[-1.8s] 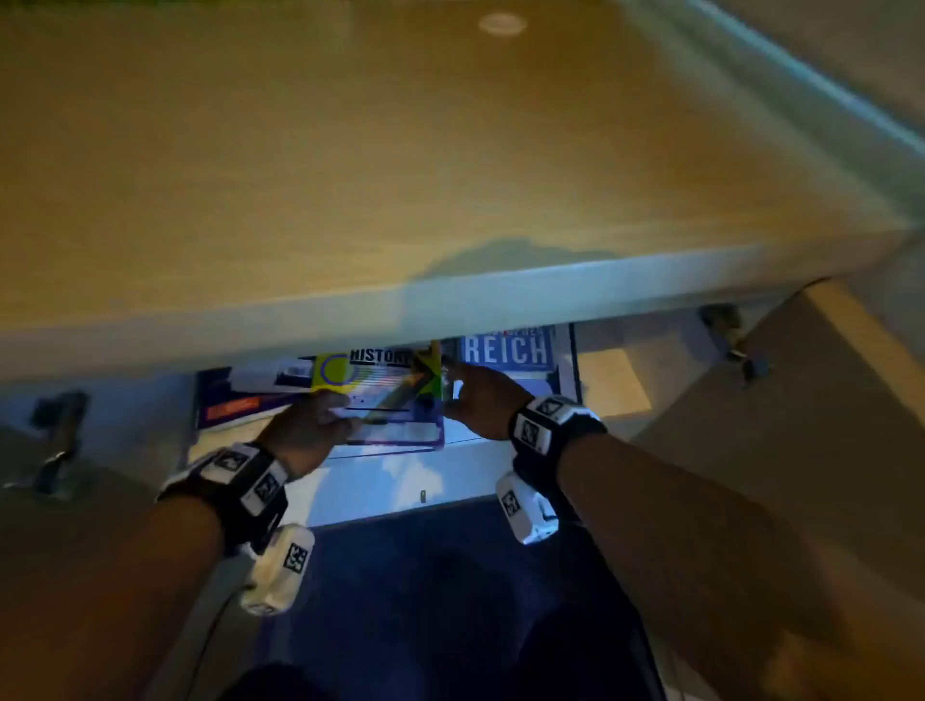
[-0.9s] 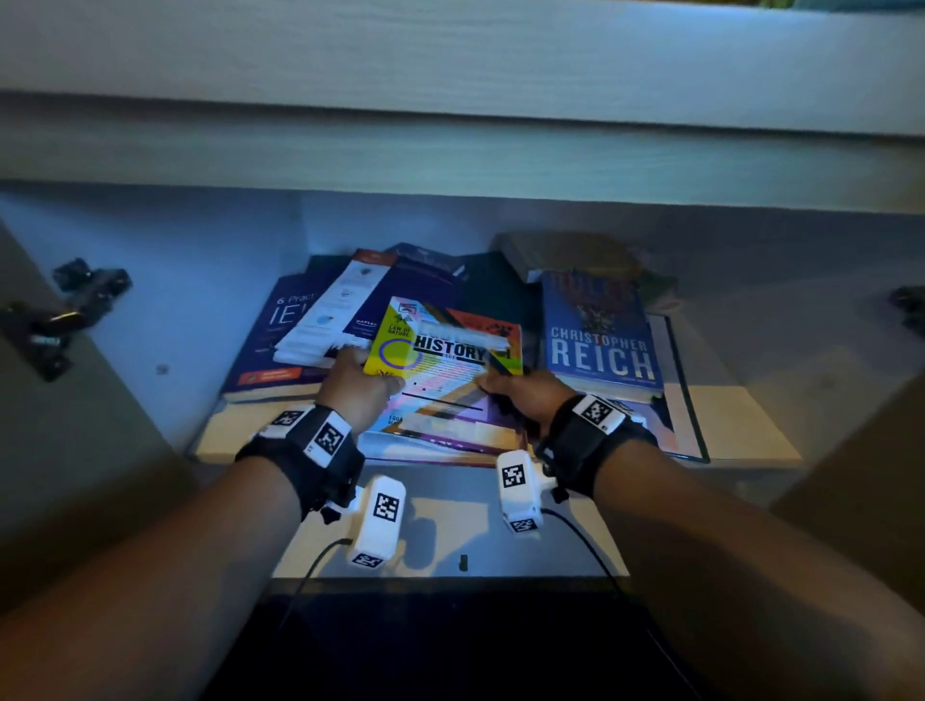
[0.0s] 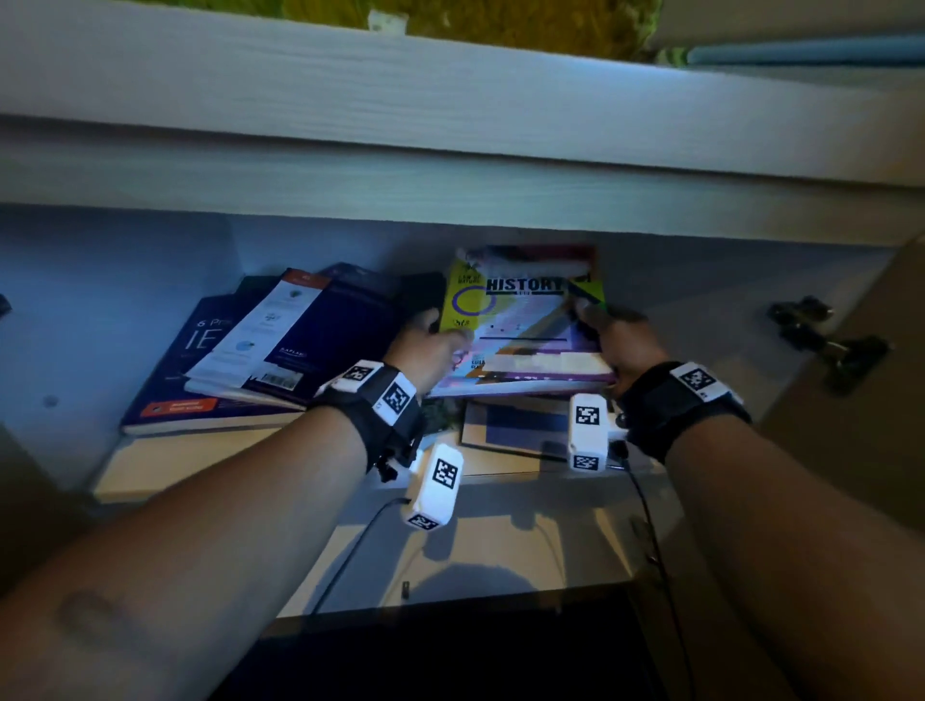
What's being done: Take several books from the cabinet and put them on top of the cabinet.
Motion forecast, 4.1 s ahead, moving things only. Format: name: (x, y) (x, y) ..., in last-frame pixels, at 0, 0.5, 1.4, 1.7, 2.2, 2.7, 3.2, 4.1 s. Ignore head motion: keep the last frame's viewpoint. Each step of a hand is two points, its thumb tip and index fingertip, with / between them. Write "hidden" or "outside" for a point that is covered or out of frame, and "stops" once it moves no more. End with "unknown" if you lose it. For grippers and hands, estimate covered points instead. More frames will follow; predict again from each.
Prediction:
stack with colorful History book: (523, 322) (507, 374) (559, 386) outside outside (697, 73) (715, 56) (715, 56)
left hand: (482, 334)/(468, 322) (489, 376)/(468, 362) (490, 298)/(472, 343) unknown
right hand: (574, 307)/(568, 313) (550, 374)/(557, 392) (669, 293)/(636, 358) unknown

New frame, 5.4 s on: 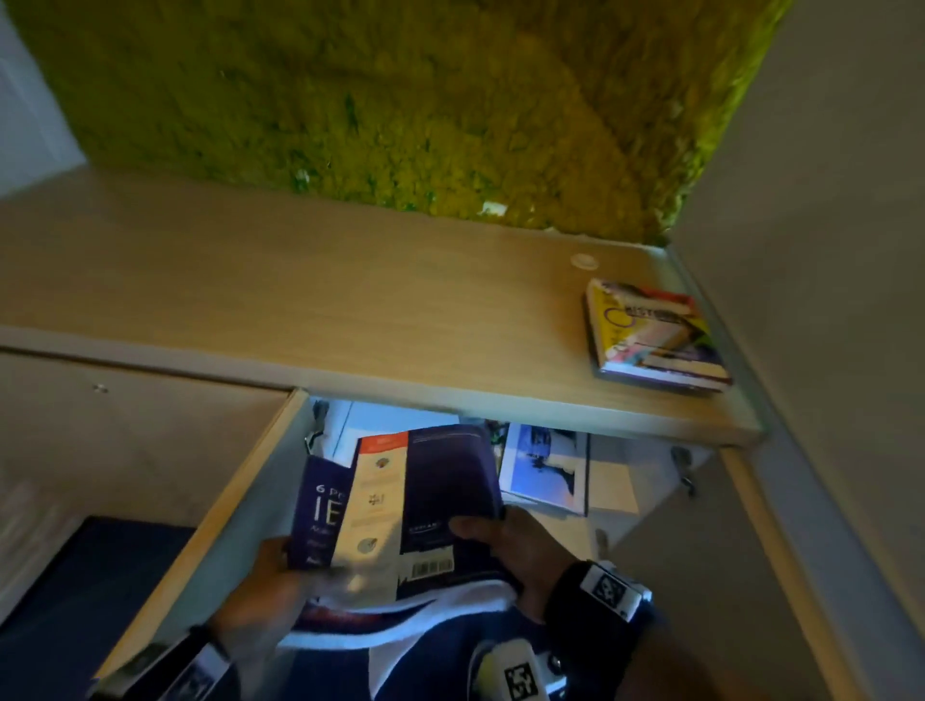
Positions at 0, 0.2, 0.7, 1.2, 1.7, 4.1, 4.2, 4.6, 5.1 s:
stack of purple IELTS books: (402, 520) (391, 495) (479, 323) (526, 283) (520, 301) hidden hidden hidden hidden
large blue picture book: (546, 465) (546, 465) (546, 465) (546, 465) (546, 465) (488, 460) (488, 463) (489, 468) (492, 487)
dark green folder: (499, 391) (499, 391) (499, 391) (499, 391) (499, 391) (499, 391) (498, 397) (495, 426) (492, 445)
left hand: (368, 588)/(361, 555) (350, 571)/(349, 527) (438, 371)/(412, 331) (507, 300)/(475, 270) (493, 319)/(479, 306) (456, 441)/(449, 442) (457, 441)/(452, 440) (445, 420)/(451, 435) (465, 439)/(458, 442)
right hand: (446, 531)/(446, 523) (452, 491)/(444, 472) (532, 346)/(533, 328) (560, 290)/(563, 291) (535, 308)/(537, 300) unknown

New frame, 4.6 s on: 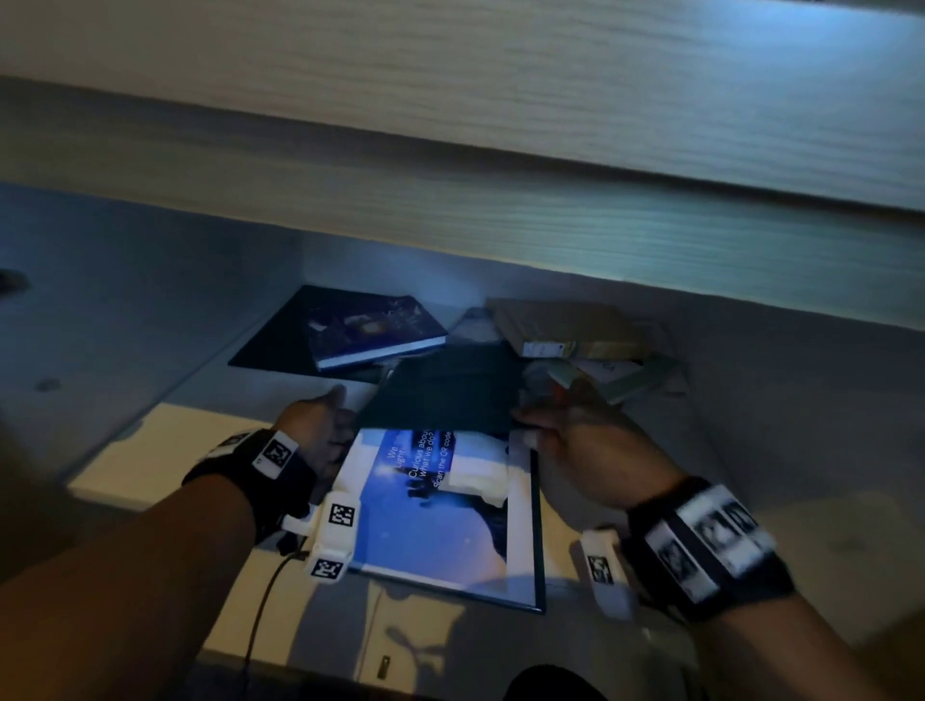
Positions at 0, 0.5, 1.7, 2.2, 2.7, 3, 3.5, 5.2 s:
large blue picture book: (444, 506) (446, 551) hidden hidden (101, 42) outside outside hidden
dark green folder: (445, 390) (445, 448) hidden hidden outside outside outside hidden
stack with yellow book and orange booklet: (568, 331) (568, 331) hidden hidden hidden hidden hidden (531, 363)
left hand: (355, 393)/(369, 429) (393, 436)/(381, 445) unknown
right hand: (532, 427)/(511, 406) (514, 454)/(525, 460) unknown

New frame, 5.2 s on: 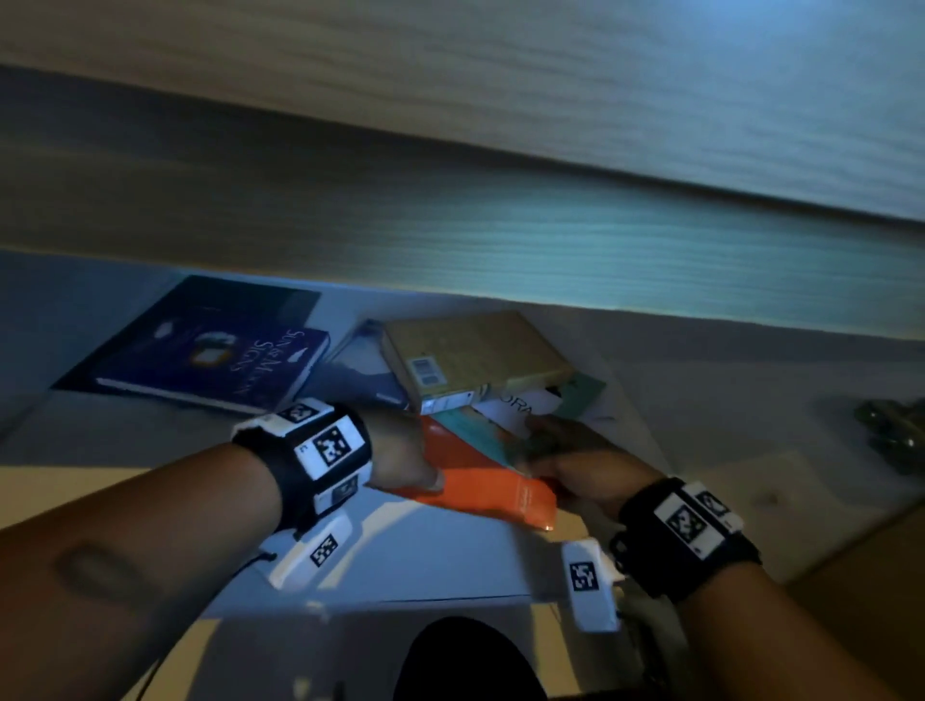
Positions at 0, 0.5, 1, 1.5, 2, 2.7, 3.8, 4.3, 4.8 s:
stack with yellow book and orange booklet: (474, 369) (467, 380) (449, 432) (469, 420) (482, 426) (545, 452) (525, 475) (503, 479) (501, 407)
right hand: (524, 471)/(515, 449) (561, 383)/(583, 384) (518, 381)/(529, 368) (521, 364)/(545, 381) (530, 388)/(534, 415) (580, 455)/(600, 501) (580, 475)/(577, 446) (559, 477)/(557, 432) (556, 417)/(564, 353)

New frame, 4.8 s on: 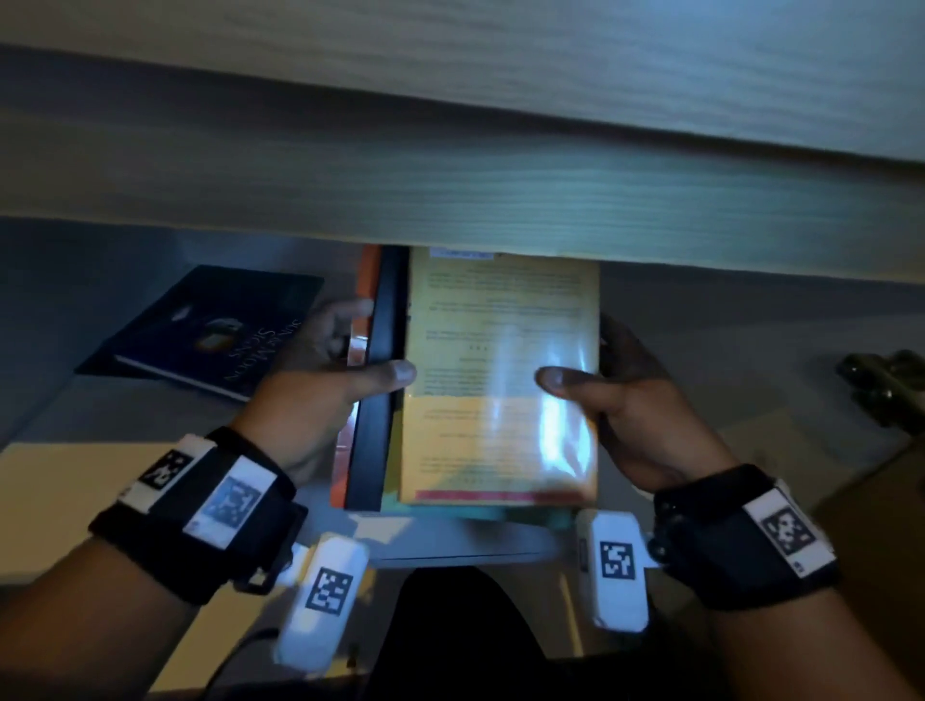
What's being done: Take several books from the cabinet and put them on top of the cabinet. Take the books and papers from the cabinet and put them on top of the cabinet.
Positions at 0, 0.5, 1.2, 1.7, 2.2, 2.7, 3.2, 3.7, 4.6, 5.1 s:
stack with yellow book and orange booklet: (494, 379) (458, 425) hidden hidden outside outside outside outside hidden hidden
blue Sun & Moon Signs book: (210, 344) (210, 344) (210, 344) (210, 344) (210, 344) (210, 344) (210, 344) (210, 344) (235, 398) (238, 344)
left hand: (419, 381)/(386, 310) (395, 396)/(351, 332) unknown
right hand: (540, 382)/(548, 321) (496, 391)/(482, 374) unknown

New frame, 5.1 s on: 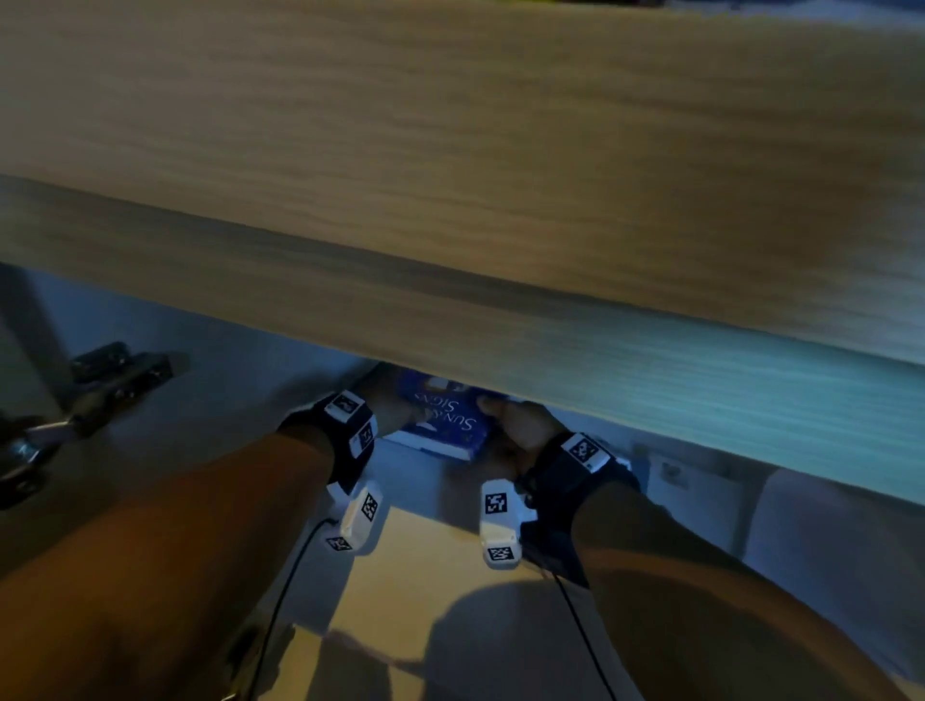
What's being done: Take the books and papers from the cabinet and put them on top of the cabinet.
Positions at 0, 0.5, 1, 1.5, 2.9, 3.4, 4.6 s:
blue Sun & Moon Signs book: (445, 412) (431, 420) (605, 507) (619, 538) (606, 465) (668, 565) (625, 631)
dark green folder: (431, 372) (435, 365) (559, 429) (594, 427) (527, 381) (600, 458) (566, 461)
pile of thin booklets: (648, 654) (648, 654) (648, 654) (648, 654) (648, 654) (648, 654) outside
white papers: (838, 564) (838, 564) (838, 564) (838, 564) (838, 564) (813, 565) (733, 585)
right hand: (490, 410)/(484, 406) (465, 391)/(466, 408) (639, 475)/(639, 504) (658, 501)/(652, 523) (706, 506)/(706, 518) (785, 546)/(810, 563) (678, 567)/(678, 581)

